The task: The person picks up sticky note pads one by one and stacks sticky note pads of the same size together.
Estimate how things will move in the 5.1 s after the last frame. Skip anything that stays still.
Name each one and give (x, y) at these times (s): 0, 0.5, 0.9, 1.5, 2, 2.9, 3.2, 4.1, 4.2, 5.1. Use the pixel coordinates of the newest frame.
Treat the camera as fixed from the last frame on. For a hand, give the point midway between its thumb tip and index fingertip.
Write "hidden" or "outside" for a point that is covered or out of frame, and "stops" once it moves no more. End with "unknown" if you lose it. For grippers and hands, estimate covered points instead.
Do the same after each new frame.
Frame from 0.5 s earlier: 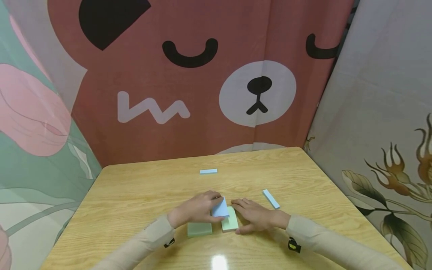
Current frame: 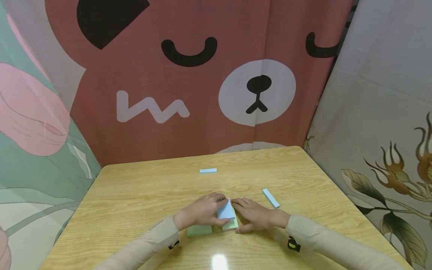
left hand: (231, 211) (234, 214) (234, 216) (235, 218) (235, 217) (235, 215) (234, 214) (231, 207) (230, 205) (222, 191)

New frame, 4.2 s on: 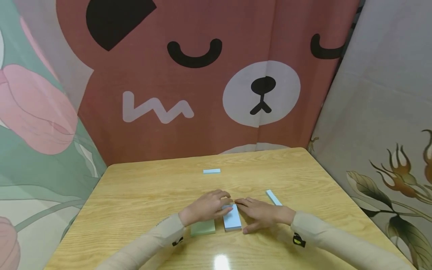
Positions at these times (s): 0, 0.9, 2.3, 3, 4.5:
left hand: (234, 206) (226, 191) (213, 183) (211, 176) (209, 173)
right hand: (240, 217) (248, 216) (260, 212) (263, 210) (275, 205)

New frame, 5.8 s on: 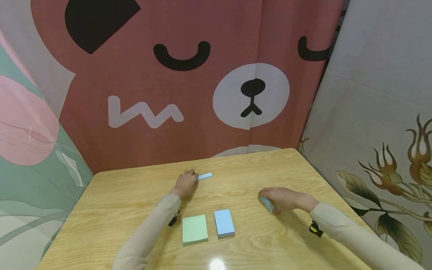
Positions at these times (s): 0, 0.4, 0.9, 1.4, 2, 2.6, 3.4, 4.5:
narrow light blue sticky note pad: (267, 204) (268, 204) (269, 204) (268, 204) (268, 204) (271, 205) (269, 206) (261, 213)
right hand: (267, 207) (267, 206) (268, 206) (267, 207) (268, 209) (271, 211) (270, 210) (262, 217)

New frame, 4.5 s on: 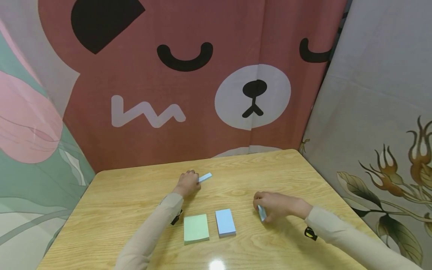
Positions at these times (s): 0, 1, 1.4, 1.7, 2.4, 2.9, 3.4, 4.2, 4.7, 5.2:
narrow light blue sticky note pad: (262, 213) (255, 217) (251, 218) (248, 219) stops
right hand: (263, 217) (255, 222) (252, 223) (249, 224) (245, 222) (245, 218) (249, 218) stops

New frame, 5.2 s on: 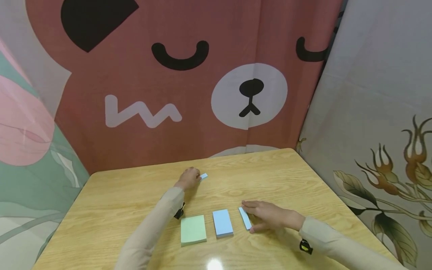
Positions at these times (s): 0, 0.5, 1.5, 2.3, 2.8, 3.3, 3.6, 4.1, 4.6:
left hand: (201, 180) (203, 180) (203, 178) (203, 172) (202, 171) (201, 171) (202, 172) (205, 172) (206, 173)

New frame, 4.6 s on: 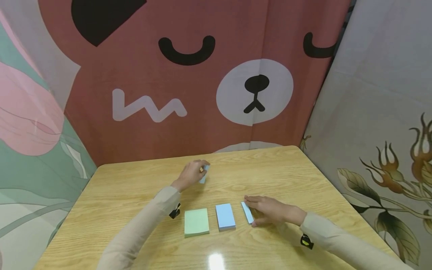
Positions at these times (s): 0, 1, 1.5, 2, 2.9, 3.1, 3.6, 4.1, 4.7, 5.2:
narrow light blue sticky note pad: (205, 174) (213, 180) (219, 180) (225, 183) (234, 188) (236, 189) (242, 195) (244, 197) (246, 204) (248, 209)
left hand: (210, 168) (218, 172) (224, 173) (229, 175) (239, 179) (240, 180) (245, 186) (247, 188) (248, 197) (250, 202)

